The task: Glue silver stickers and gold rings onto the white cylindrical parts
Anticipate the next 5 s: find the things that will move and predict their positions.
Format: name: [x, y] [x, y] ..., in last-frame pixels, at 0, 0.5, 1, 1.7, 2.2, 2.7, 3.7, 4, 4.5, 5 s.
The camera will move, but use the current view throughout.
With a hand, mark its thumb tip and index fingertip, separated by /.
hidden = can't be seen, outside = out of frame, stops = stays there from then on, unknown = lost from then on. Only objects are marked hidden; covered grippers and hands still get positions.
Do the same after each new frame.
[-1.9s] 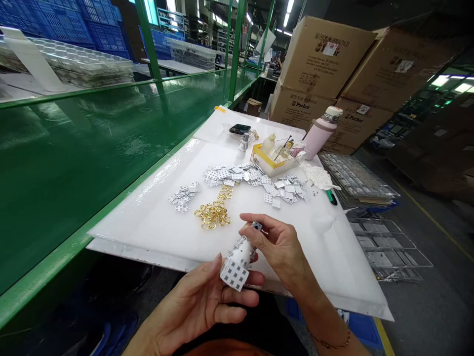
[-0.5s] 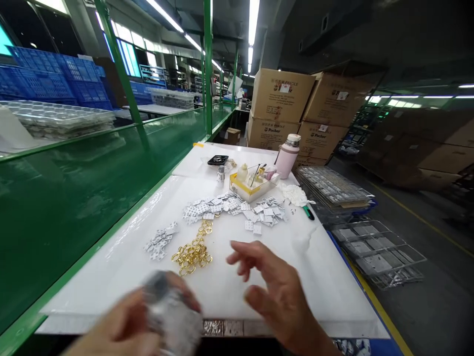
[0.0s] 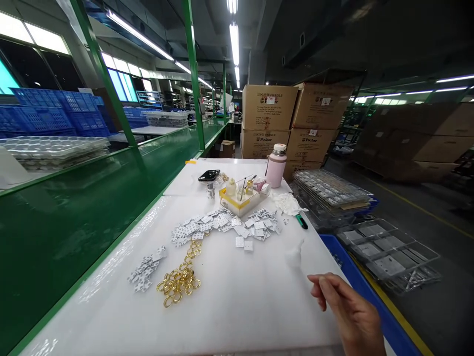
white cylindrical part with grey top: [210, 191] [210, 191] [205, 194] [199, 306] [209, 309] stops
white glue squeeze bottle: [294, 257] [294, 257] [295, 256] [275, 279] [253, 293] [242, 295] [238, 297] [241, 299] [238, 307] [232, 307]
right hand: [320, 279]/[310, 282] [322, 266]/[320, 266] [290, 261]/[295, 255] [281, 264]/[276, 272] [260, 284]/[252, 288] [250, 284]/[245, 290] [245, 283]/[243, 287] [254, 291]/[252, 293] [251, 298]/[249, 298] [246, 294]/[248, 300]

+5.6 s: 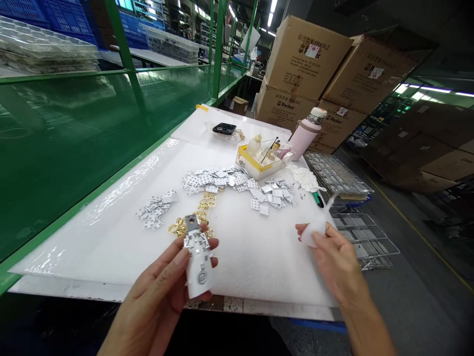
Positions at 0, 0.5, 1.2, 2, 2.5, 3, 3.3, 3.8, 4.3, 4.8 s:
white cylindrical part with grey top: [198, 257] [164, 252] [201, 277] [217, 281] [218, 281] [218, 282] [219, 282] [217, 272] [212, 266] [210, 264]
white glue squeeze bottle: [316, 227] [303, 231] stops
gold ring: hidden hidden [229, 253] [242, 267] [255, 259] [244, 262] [243, 266] [251, 275] [235, 285] [238, 277]
left hand: [196, 241]/[212, 234] [161, 244]/[170, 230] [194, 262]/[202, 241] [213, 265]/[216, 244] unknown
right hand: [313, 229]/[306, 226] [287, 244]/[285, 243] [227, 259]/[231, 256] [242, 278]/[240, 261] [256, 259]/[253, 264] [246, 251]/[240, 268] [245, 258]/[241, 262] [246, 285]/[243, 272] [238, 293]/[231, 285] [241, 284]/[234, 279]

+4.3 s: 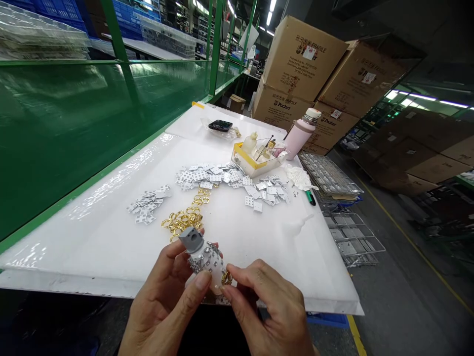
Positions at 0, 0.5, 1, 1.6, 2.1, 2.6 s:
white cylindrical part with grey top: [204, 259] [203, 258] [205, 258] [202, 255] [208, 250] [218, 242]
gold ring: [227, 278] [230, 270] [228, 276] [227, 269] [212, 271] hidden
left hand: [212, 264]/[195, 243] [213, 266]/[197, 251] [213, 262]/[201, 245] [209, 266]/[197, 246] [201, 241]/[191, 227] [238, 255]/[202, 218]
right hand: [230, 285]/[223, 277] [233, 277]/[226, 272] [231, 285]/[224, 275] [230, 278]/[224, 270] [319, 201]/[311, 200] [264, 133]/[265, 139]

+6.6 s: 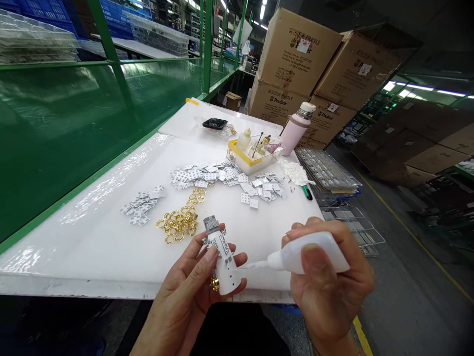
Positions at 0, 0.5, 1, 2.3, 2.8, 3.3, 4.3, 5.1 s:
white glue squeeze bottle: [310, 255] [303, 254] [302, 256] [305, 272] [312, 279] [309, 279] [321, 271] [307, 269]
left hand: [223, 246]/[219, 226] [221, 245]/[221, 232] [220, 243]/[222, 232] [221, 248]/[219, 229] [220, 246]/[223, 230] [222, 245]/[224, 229] [215, 249]/[224, 233] [214, 253]/[224, 235]
right hand: [303, 245]/[292, 246] [294, 245]/[288, 244] [290, 248]/[285, 246] [293, 260]/[286, 259] [309, 269]/[293, 266] [297, 267]/[289, 262] [319, 259]/[302, 254] [293, 258]/[287, 254]

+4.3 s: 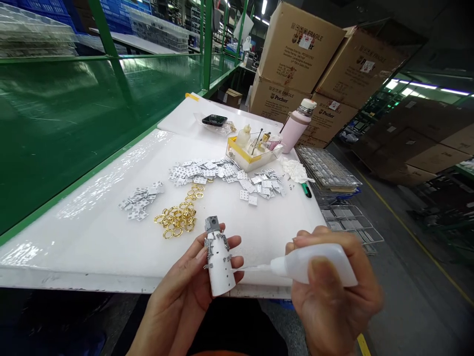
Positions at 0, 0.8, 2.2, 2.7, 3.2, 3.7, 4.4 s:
white cylindrical part with grey top: [218, 257] [218, 258] [217, 256] [218, 256] [216, 254] [206, 250] [205, 263]
white glue squeeze bottle: [315, 265] [301, 264] [317, 277] [304, 274] [325, 258] [308, 208] [301, 209]
left hand: [211, 245]/[221, 229] [210, 248]/[221, 231] [211, 247]/[218, 231] [211, 248]/[219, 230] [211, 246]/[217, 229] [213, 246]/[201, 218] [211, 252]/[210, 230]
right hand: [314, 254]/[297, 250] [289, 253]/[283, 249] [317, 264]/[295, 259] [297, 257]/[286, 259] [334, 245]/[313, 246] [296, 209]/[306, 209] [255, 199]/[245, 200]

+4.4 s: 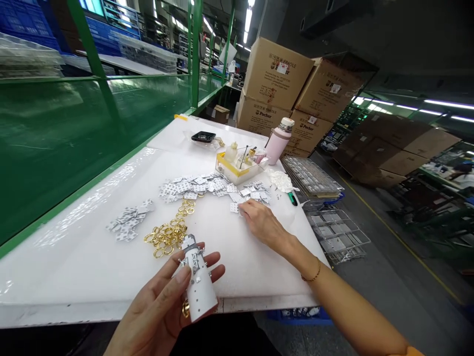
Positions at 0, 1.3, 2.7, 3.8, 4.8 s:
white cylindrical part with grey top: [198, 279] [209, 286] [179, 268] [189, 266] [190, 273]
gold ring: [186, 310] [196, 303] hidden hidden hidden
silver square grid sticker: [242, 211] [204, 283] hidden hidden hidden
silver square grid sticker: hidden hidden [220, 195] [226, 245] [221, 265]
left hand: [203, 266]/[202, 245] [213, 260]/[215, 273] [183, 276]/[181, 239] [190, 271]/[190, 239] [197, 284]/[191, 235]
right hand: [245, 211]/[235, 212] [235, 292]/[215, 291] [219, 194]/[219, 201] [224, 249]/[227, 250] [224, 274]/[219, 267]

